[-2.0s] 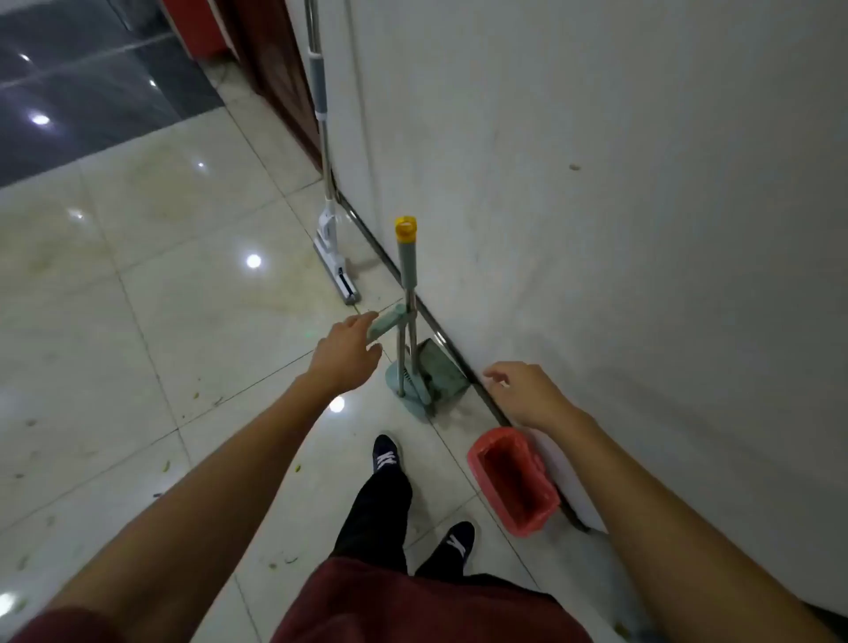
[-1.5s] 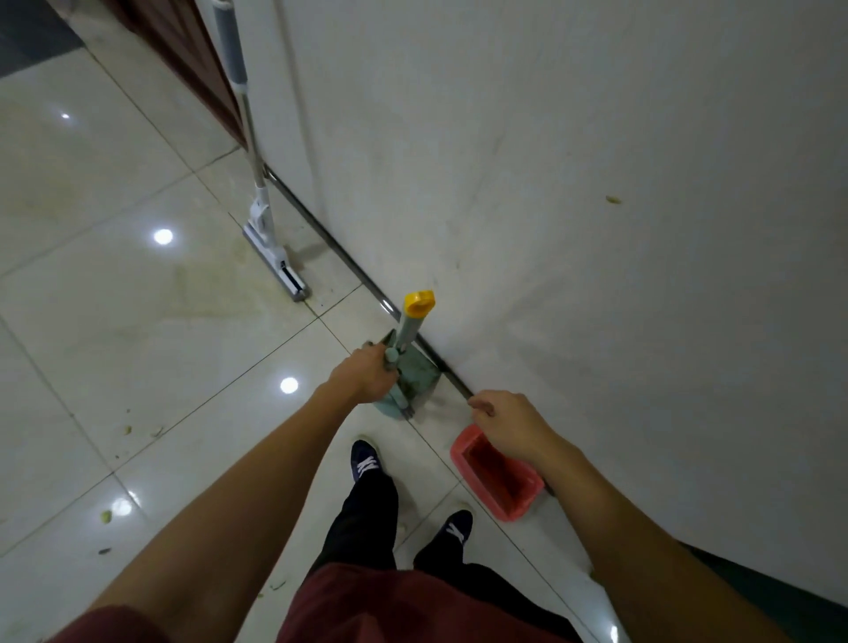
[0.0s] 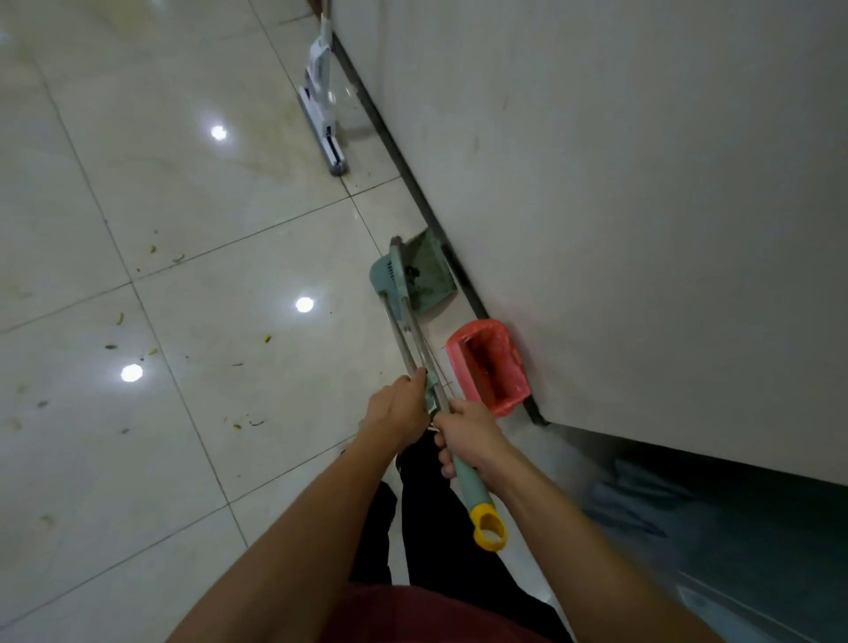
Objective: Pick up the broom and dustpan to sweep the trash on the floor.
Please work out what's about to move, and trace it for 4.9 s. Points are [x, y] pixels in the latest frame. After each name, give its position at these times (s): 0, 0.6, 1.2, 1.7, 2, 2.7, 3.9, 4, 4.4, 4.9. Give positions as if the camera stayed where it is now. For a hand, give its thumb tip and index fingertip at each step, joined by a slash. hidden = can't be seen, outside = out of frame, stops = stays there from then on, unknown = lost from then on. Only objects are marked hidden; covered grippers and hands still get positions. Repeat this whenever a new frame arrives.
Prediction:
green broom with yellow-tipped handle: [429, 371] [392, 400] [454, 455] [404, 493] [289, 541] [173, 580] outside outside outside [36, 626]
green long-handled dustpan: [415, 281] [334, 311] [308, 447] [229, 506] [125, 540] outside outside outside outside outside
left hand: [423, 406]/[422, 372] [353, 432]/[357, 407] [321, 520]/[320, 504] [219, 585]/[226, 560] [96, 637]/[116, 605] outside outside outside outside outside
right hand: [442, 425]/[432, 425] [430, 464]/[421, 447] [484, 508]/[480, 512] [423, 555]/[425, 544] [314, 591]/[311, 592] [227, 618]/[215, 630] outside outside outside outside

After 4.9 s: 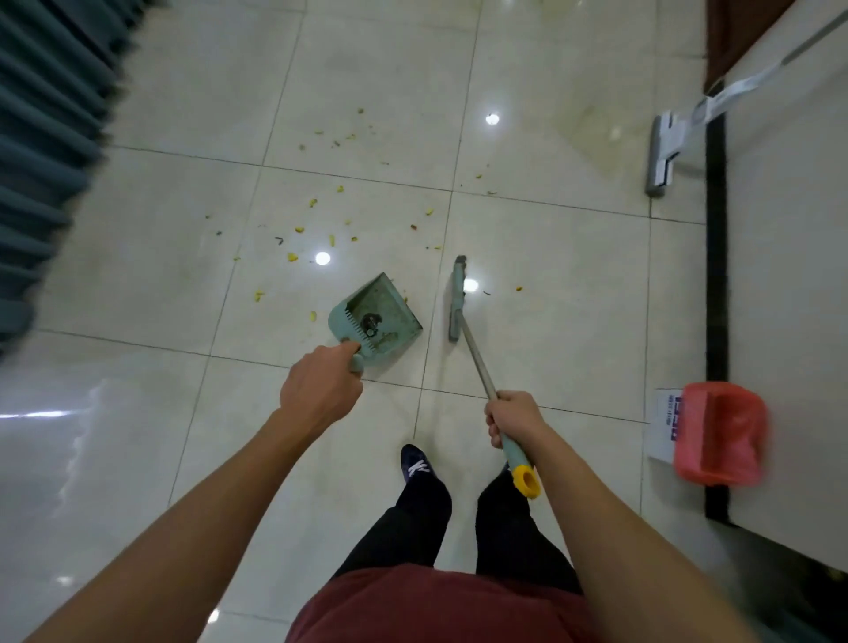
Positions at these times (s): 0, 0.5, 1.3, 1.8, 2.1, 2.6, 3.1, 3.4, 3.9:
green broom with yellow-tipped handle: [477, 361] [696, 420] [586, 343] [419, 295] [337, 314] [242, 403] [283, 367] [313, 306] [382, 232]
green long-handled dustpan: [375, 321] [601, 321] [524, 312] [335, 307] [249, 347] [199, 490] [237, 472] [249, 399] [315, 323]
left hand: [353, 366]/[355, 363] [549, 359]/[554, 356] [483, 359]/[487, 354] [309, 374]/[316, 363] [243, 422]/[250, 411] [220, 541]/[219, 530] [247, 529]/[247, 512] [267, 441]/[262, 425] [309, 369]/[307, 346]
right hand: [496, 416]/[488, 414] [692, 468]/[686, 466] [596, 384]/[591, 387] [456, 328]/[453, 332] [377, 341]/[383, 339] [290, 399]/[286, 399] [335, 332]/[336, 337] [366, 285]/[365, 288] [436, 226]/[433, 229]

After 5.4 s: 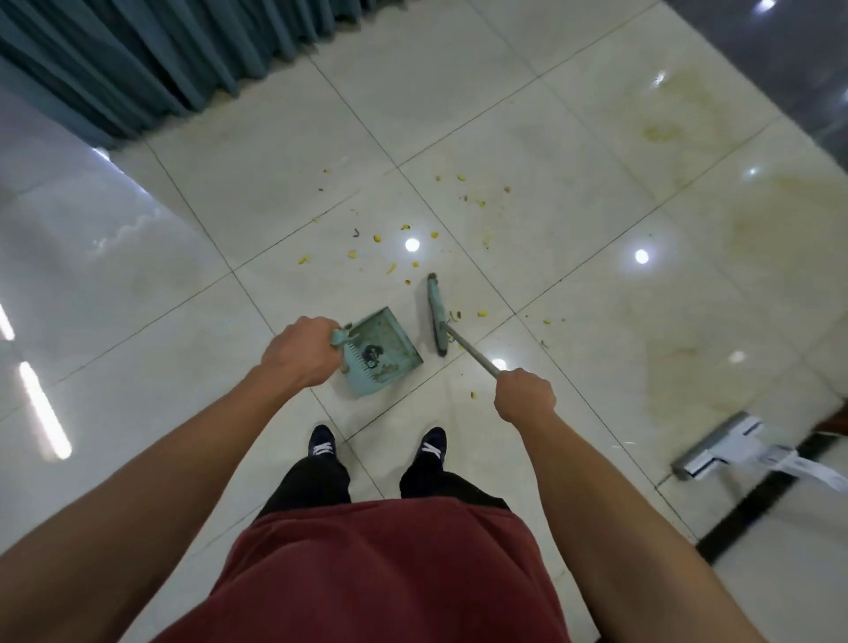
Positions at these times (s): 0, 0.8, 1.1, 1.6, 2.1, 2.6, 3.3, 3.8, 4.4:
green broom with yellow-tipped handle: [469, 349] [457, 474] [462, 595] [447, 588] [378, 399] [333, 265] [217, 175] [229, 194] [348, 180]
green long-handled dustpan: [376, 353] [350, 345] [378, 420] [359, 473] [259, 309] [189, 215] [138, 189] [134, 203] [228, 164]
yellow trash scraps: [421, 252] [422, 271] [422, 271] [422, 271] [412, 263] [391, 223] [391, 223] [391, 223] [418, 225]
left hand: [329, 351]/[339, 354] [315, 327]/[333, 329] [344, 404]/[356, 406] [315, 446]/[327, 449] [211, 304]/[234, 298] [147, 216]/[176, 216] [102, 215]/[116, 213] [104, 227]/[117, 230] [193, 184]/[211, 184]
right hand: [515, 393]/[509, 389] [430, 531]/[421, 526] [425, 633]/[423, 629] [412, 624]/[413, 622] [354, 437]/[358, 439] [318, 308]/[319, 309] [237, 206]/[252, 200] [279, 206]/[282, 213] [375, 209]/[381, 216]

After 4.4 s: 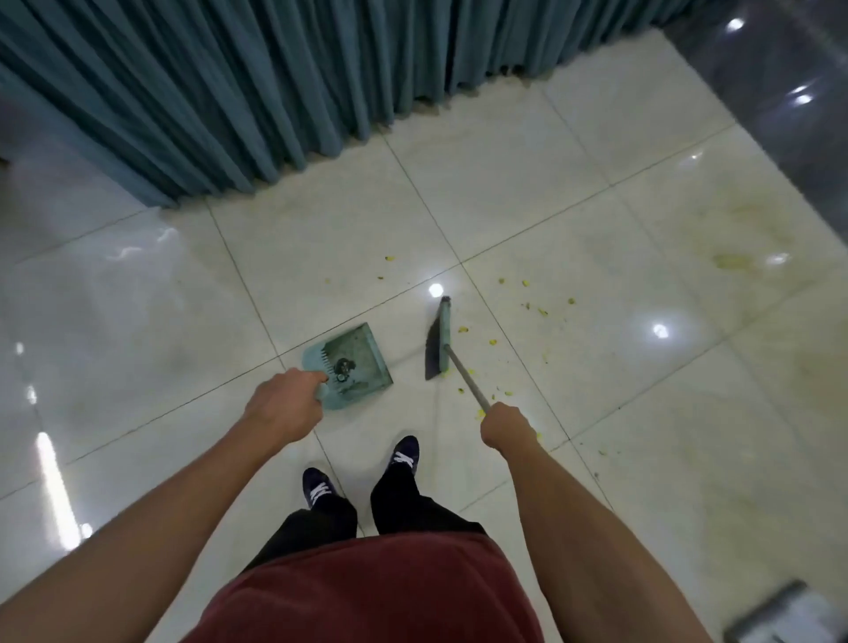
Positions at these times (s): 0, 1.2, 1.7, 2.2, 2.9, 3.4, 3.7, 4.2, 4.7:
green broom with yellow-tipped handle: [464, 375] [262, 253] [208, 229] [348, 248] [515, 334] [501, 254] [469, 174] [453, 130] [517, 209]
green long-handled dustpan: [347, 367] [156, 269] [99, 224] [226, 210] [428, 253] [436, 197] [401, 123] [394, 73] [459, 108]
yellow trash scraps: [496, 365] [479, 320] [479, 320] [479, 320] [507, 357] [509, 320] [509, 320] [509, 320] [522, 290]
left hand: [311, 397]/[325, 386] [119, 305]/[140, 298] [69, 259]/[93, 251] [192, 237]/[216, 229] [392, 253]/[408, 251] [397, 199]/[412, 200] [361, 128]/[374, 133] [363, 72]/[377, 79] [430, 108]/[442, 118]
right hand: [496, 424]/[497, 423] [304, 288]/[314, 293] [251, 263]/[257, 262] [372, 290]/[377, 293] [519, 384]/[517, 384] [509, 320]/[506, 317] [482, 221]/[481, 225] [461, 166]/[463, 173] [509, 250]/[509, 258]

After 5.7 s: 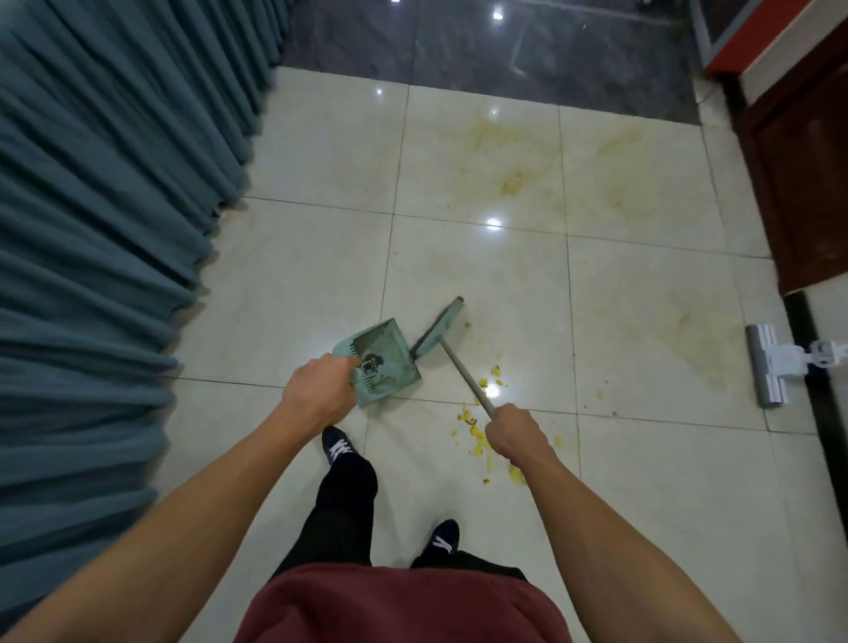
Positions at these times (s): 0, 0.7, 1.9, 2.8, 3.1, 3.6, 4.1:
green broom with yellow-tipped handle: [462, 371] [341, 254] [455, 255] [475, 267] [496, 247] [563, 327] [613, 329]
green long-handled dustpan: [376, 362] [243, 240] [391, 189] [393, 193] [432, 196] [522, 224] [606, 236]
yellow trash scraps: [484, 427] [485, 403] [485, 403] [485, 403] [485, 403] [495, 395] [504, 401]
left hand: [343, 380]/[356, 369] [217, 256]/[230, 252] [360, 175]/[372, 184] [367, 172]/[384, 182] [404, 172]/[411, 183] [504, 199]/[509, 211] [585, 208]/[588, 219]
right hand: [499, 428]/[497, 427] [384, 292]/[387, 289] [463, 299]/[465, 302] [464, 318]/[468, 323] [492, 297]/[492, 300] [541, 365]/[538, 366] [577, 365]/[575, 370]

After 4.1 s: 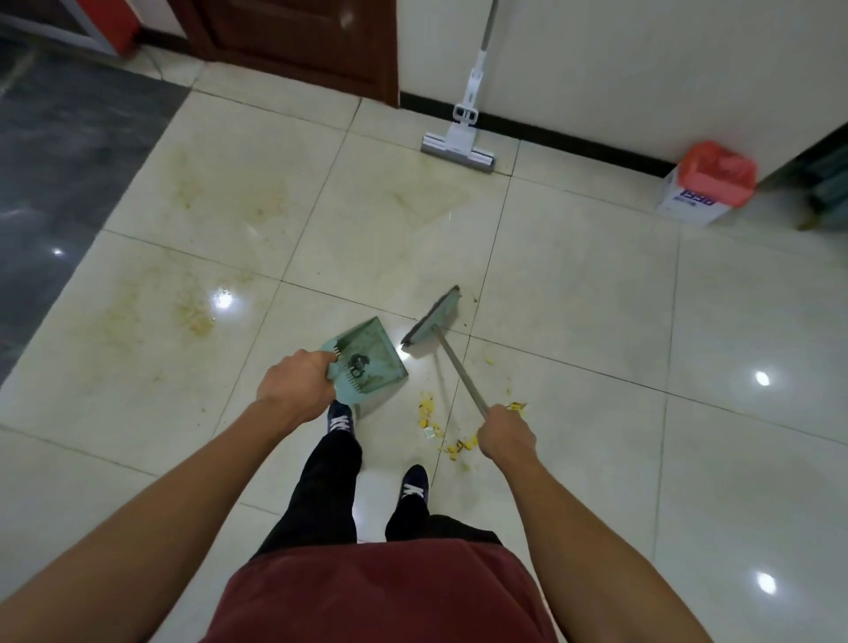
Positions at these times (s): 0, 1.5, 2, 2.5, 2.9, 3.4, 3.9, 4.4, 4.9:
green broom with yellow-tipped handle: [457, 367] [480, 390] [496, 427] [502, 434] [431, 469] [397, 398] [366, 371] [416, 456] [397, 464]
green long-handled dustpan: [363, 361] [414, 326] [431, 356] [407, 377] [366, 391] [309, 369] [277, 342] [308, 358] [307, 391]
yellow trash scraps: [457, 427] [457, 427] [457, 427] [471, 428] [438, 434] [409, 419] [409, 419] [439, 433] [449, 443]
left hand: [324, 380]/[334, 371] [378, 317]/[387, 320] [386, 346]/[392, 349] [359, 368]/[367, 373] [318, 378]/[327, 381] [257, 359]/[267, 363] [231, 340]/[246, 341] [289, 362]/[298, 363] [281, 379]/[292, 380]
right hand: [492, 428]/[492, 424] [470, 453]/[471, 451] [477, 498]/[478, 490] [476, 476]/[475, 474] [397, 513]/[391, 514] [378, 462]/[383, 450] [370, 427]/[370, 425] [409, 536]/[415, 530] [397, 561]/[406, 550]

